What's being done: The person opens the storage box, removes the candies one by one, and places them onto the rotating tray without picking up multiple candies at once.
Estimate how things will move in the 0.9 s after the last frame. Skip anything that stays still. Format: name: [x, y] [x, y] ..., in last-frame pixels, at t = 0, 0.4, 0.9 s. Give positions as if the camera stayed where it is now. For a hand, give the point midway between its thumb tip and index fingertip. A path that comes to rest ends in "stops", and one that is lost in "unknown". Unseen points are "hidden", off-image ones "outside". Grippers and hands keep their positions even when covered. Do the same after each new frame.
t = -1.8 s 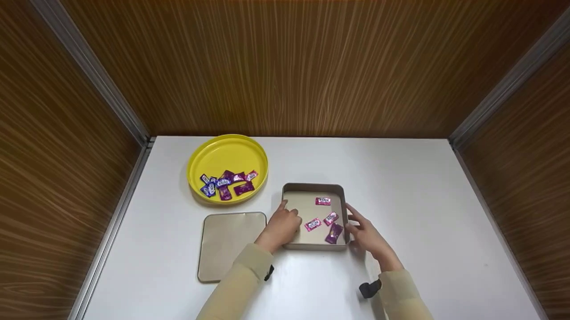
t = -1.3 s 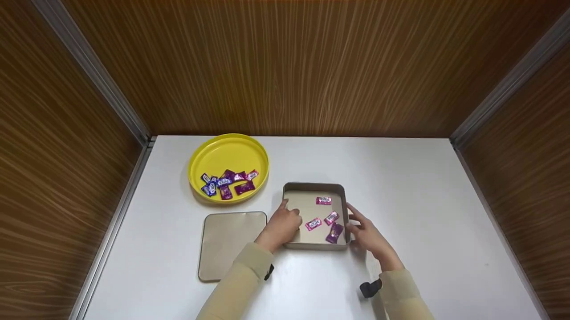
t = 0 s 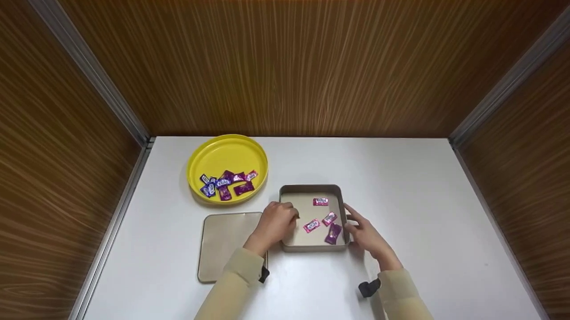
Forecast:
pink wrapped candy: hidden [280, 202] [264, 193]
left hand: [301, 215] [286, 200] [266, 191]

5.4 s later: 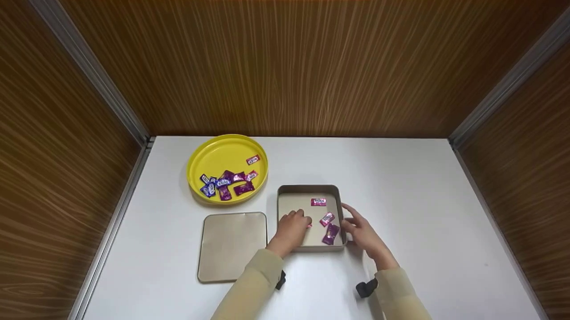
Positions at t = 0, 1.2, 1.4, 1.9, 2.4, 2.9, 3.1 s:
pink wrapped candy: [309, 226] [306, 223] [305, 222] [302, 211] [284, 197] [269, 192] [257, 186]
left hand: [311, 223] [311, 222] [311, 221] [307, 209] [289, 196] [273, 191] [262, 186]

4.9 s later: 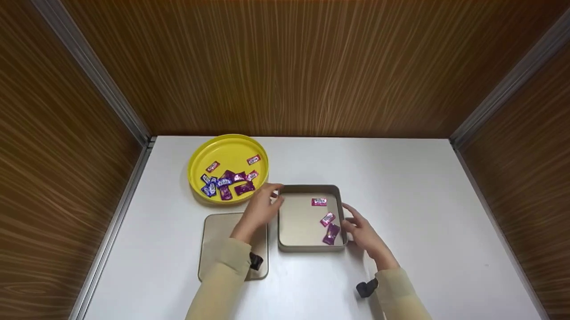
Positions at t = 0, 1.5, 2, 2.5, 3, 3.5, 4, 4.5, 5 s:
purple wrapped candy: [331, 234] [332, 234] [315, 230] [309, 233] [310, 237] [310, 234] [310, 229] [309, 220] [283, 199]
left hand: [288, 189] [337, 236] [323, 229] [310, 230] [311, 234] [310, 231] [311, 229] [310, 223] [288, 200]

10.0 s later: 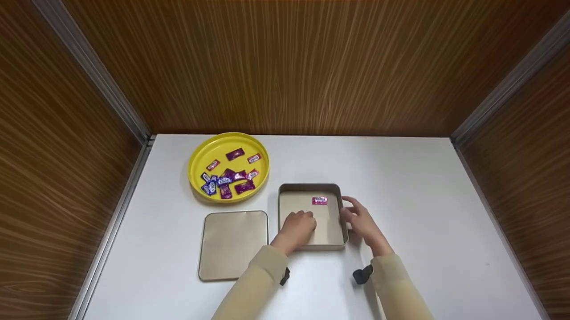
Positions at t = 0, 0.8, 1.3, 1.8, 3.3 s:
pink wrapped candy: hidden hidden hidden [281, 194] [233, 182]
left hand: [314, 226] [310, 224] [307, 211] [289, 192] [240, 177]

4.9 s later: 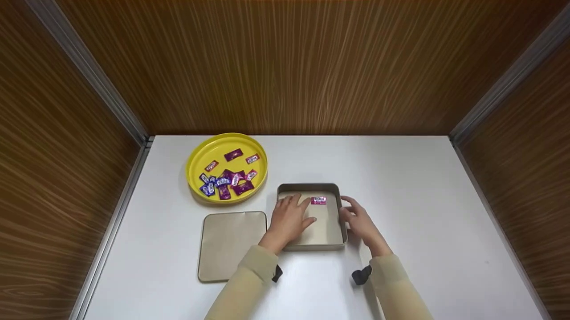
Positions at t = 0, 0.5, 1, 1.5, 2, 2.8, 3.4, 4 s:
pink wrapped candy: [319, 200] [319, 200] [319, 201] [312, 205] [310, 215] [309, 226] [307, 225] [303, 210]
left hand: [317, 205] [322, 206] [328, 211] [317, 213] [315, 222] [308, 222] [305, 224] [303, 213]

